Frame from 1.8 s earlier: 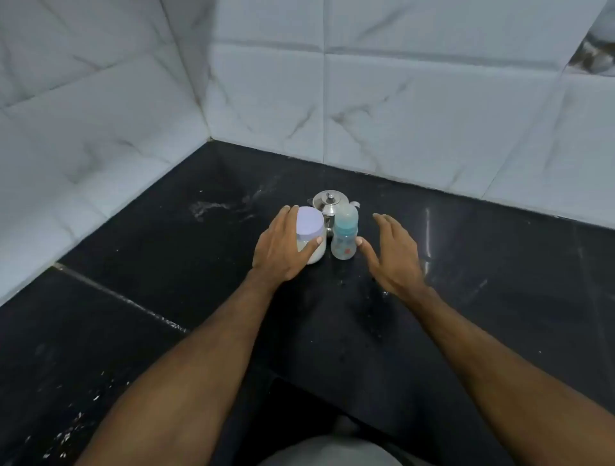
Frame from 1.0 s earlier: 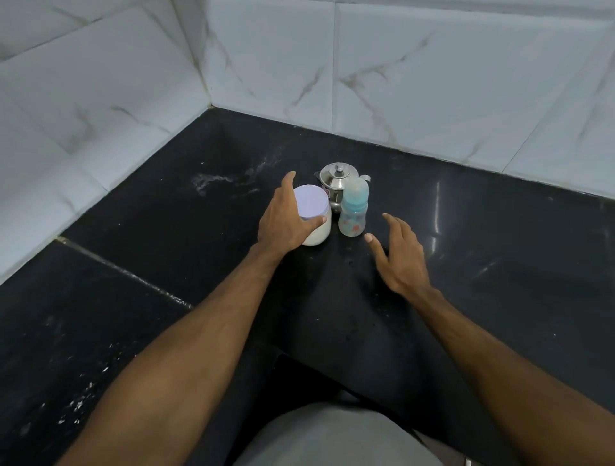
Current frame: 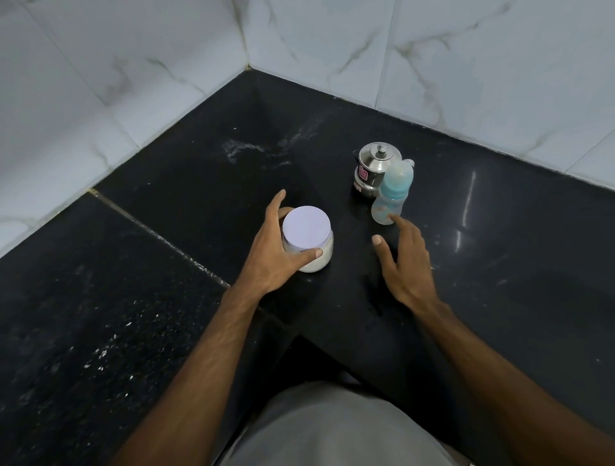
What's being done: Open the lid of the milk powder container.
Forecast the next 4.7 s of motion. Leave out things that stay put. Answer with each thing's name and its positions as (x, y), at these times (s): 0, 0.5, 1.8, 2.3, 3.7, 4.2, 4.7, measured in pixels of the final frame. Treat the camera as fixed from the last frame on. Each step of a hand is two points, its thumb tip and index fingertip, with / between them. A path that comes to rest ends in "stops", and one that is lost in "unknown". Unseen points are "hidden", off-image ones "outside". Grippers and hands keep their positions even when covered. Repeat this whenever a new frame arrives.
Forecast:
clear milk powder jar: (312, 252) (304, 254) (301, 252) (307, 251) hidden (301, 253) (300, 253)
left hand: (321, 253)/(281, 194) (334, 257)/(294, 214) (329, 261)/(299, 213) (328, 261)/(294, 213) (339, 284)/(300, 233) (316, 256)/(299, 231) (329, 261)/(303, 217)
right hand: (377, 235)/(392, 214) (291, 240)/(293, 193) (299, 253)/(281, 201) (291, 250)/(287, 187) (288, 253)/(276, 201) (298, 257)/(280, 213) (299, 253)/(276, 210)

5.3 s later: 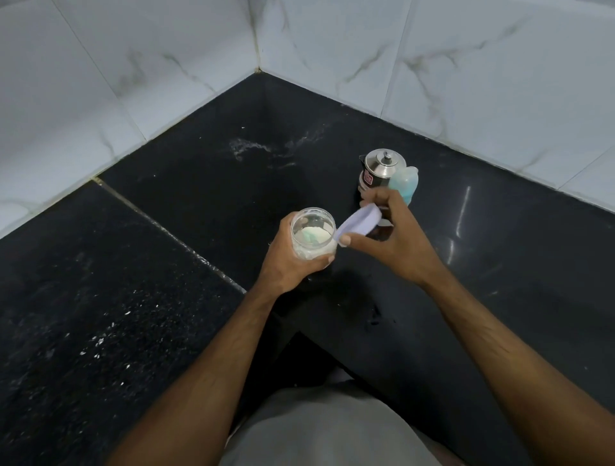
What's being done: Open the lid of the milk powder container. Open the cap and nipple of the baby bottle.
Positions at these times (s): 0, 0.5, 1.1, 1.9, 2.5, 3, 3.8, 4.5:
lavender jar lid: (357, 223) (345, 297) (342, 303) stops
clear baby bottle: (391, 210) (391, 210) (391, 210) (391, 210) (390, 213) (388, 232) (386, 240) (388, 241)
clear dome bottle cap: (405, 180) (405, 180) (405, 180) (405, 180) (404, 181) (410, 200) (414, 209) (483, 204)
blue bottle ring with nipple: (402, 195) (402, 195) (402, 195) (402, 195) (398, 195) (398, 217) (395, 230) (395, 224)
left hand: (335, 260)/(306, 214) (331, 260)/(304, 215) (330, 260)/(304, 215) (339, 232)/(306, 187) (391, 195)/(377, 154) (410, 236)/(397, 201) (411, 242)/(394, 216) (410, 245)/(397, 218)
right hand: (342, 238)/(362, 197) (335, 320)/(351, 272) (336, 331)/(345, 278) (392, 231)/(408, 208) (388, 201)/(399, 168) (393, 219)/(404, 186) (389, 220)/(401, 196) (460, 207)/(487, 196)

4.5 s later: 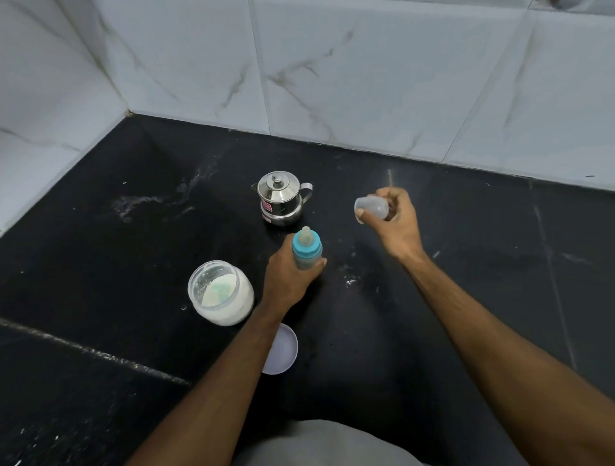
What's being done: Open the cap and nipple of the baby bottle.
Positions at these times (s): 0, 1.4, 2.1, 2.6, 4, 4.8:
clear dome bottle cap: (371, 208) (385, 233) stops
left hand: (325, 263)/(306, 238) (323, 263)/(304, 238) (314, 264)/(304, 247) (323, 277)/(314, 251) (326, 276)/(317, 252) (330, 275)/(316, 249)
right hand: (357, 213)/(377, 195) (350, 225)/(365, 197) (286, 249)/(296, 228) (297, 270)/(295, 248) (289, 262)/(313, 241) (294, 269)/(308, 238)

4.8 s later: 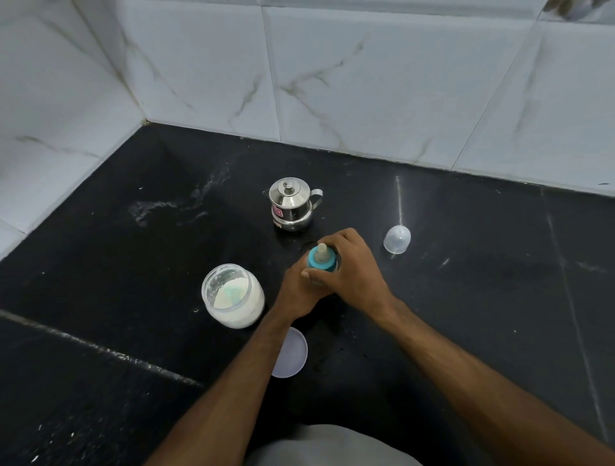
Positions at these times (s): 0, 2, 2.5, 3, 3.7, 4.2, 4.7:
blue bottle ring with nipple: (322, 258) (322, 258) (322, 256) (322, 256) (322, 257) (329, 252) (387, 270)
right hand: (305, 273)/(318, 243) (304, 274)/(307, 231) (309, 272)/(309, 234) (312, 269)/(307, 240) (307, 277)/(309, 231) (329, 269)/(317, 241) (384, 289)/(377, 250)

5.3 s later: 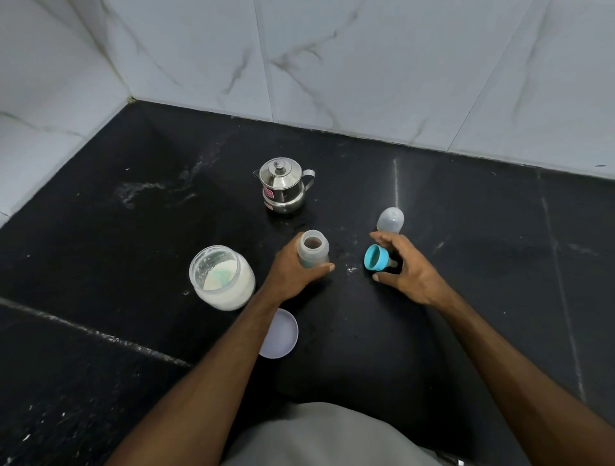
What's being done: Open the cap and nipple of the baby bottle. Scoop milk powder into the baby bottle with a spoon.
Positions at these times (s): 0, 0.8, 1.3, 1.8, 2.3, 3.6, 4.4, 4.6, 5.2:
clear baby bottle: (313, 249) (284, 270) stops
left hand: (333, 268)/(320, 241) (300, 291)/(286, 262) (250, 313)/(242, 314) (239, 298)/(192, 257) (249, 303)/(208, 259) stops
right hand: (375, 279)/(371, 236) (311, 275)/(315, 270) (262, 275)/(264, 273) (211, 266)/(216, 261) (220, 283)/(220, 264) (226, 272)/(228, 270) (230, 269)/(231, 267) (223, 274)/(225, 274) (218, 283)/(218, 282)

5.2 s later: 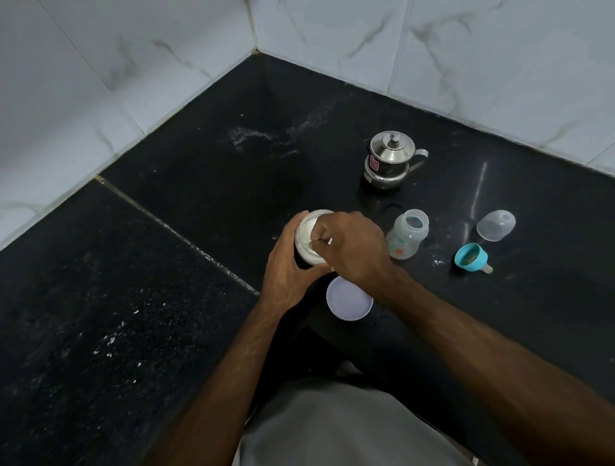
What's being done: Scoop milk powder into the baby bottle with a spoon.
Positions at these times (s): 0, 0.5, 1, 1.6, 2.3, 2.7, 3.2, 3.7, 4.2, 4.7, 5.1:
clear baby bottle: (407, 234) (407, 234) (407, 234) (407, 234) (407, 234) (407, 234) (407, 234) (407, 234) (407, 234) (407, 234) (433, 229)
pale green measuring scoop: (314, 234) (315, 230) (313, 232) (323, 227) (316, 232) (321, 223) (323, 223) (343, 210) (384, 198) (427, 208) (431, 214)
left hand: (336, 262)/(308, 213) (336, 260)/(309, 210) (334, 261)/(309, 211) (336, 260)/(310, 210) (337, 262)/(311, 211) (334, 259)/(309, 208) (335, 256)/(308, 207) (329, 246)/(294, 209) (345, 244)/(334, 229) (416, 250)/(394, 216) (428, 245)/(407, 200)
right hand: (316, 234)/(314, 234) (334, 222)/(341, 221) (332, 225)/(338, 223) (344, 221)/(352, 220) (338, 228)/(346, 226) (343, 220)/(351, 218) (346, 219)/(354, 218) (372, 208)/(377, 209) (414, 198)/(423, 200) (459, 212)/(465, 212) (461, 214)/(471, 214)

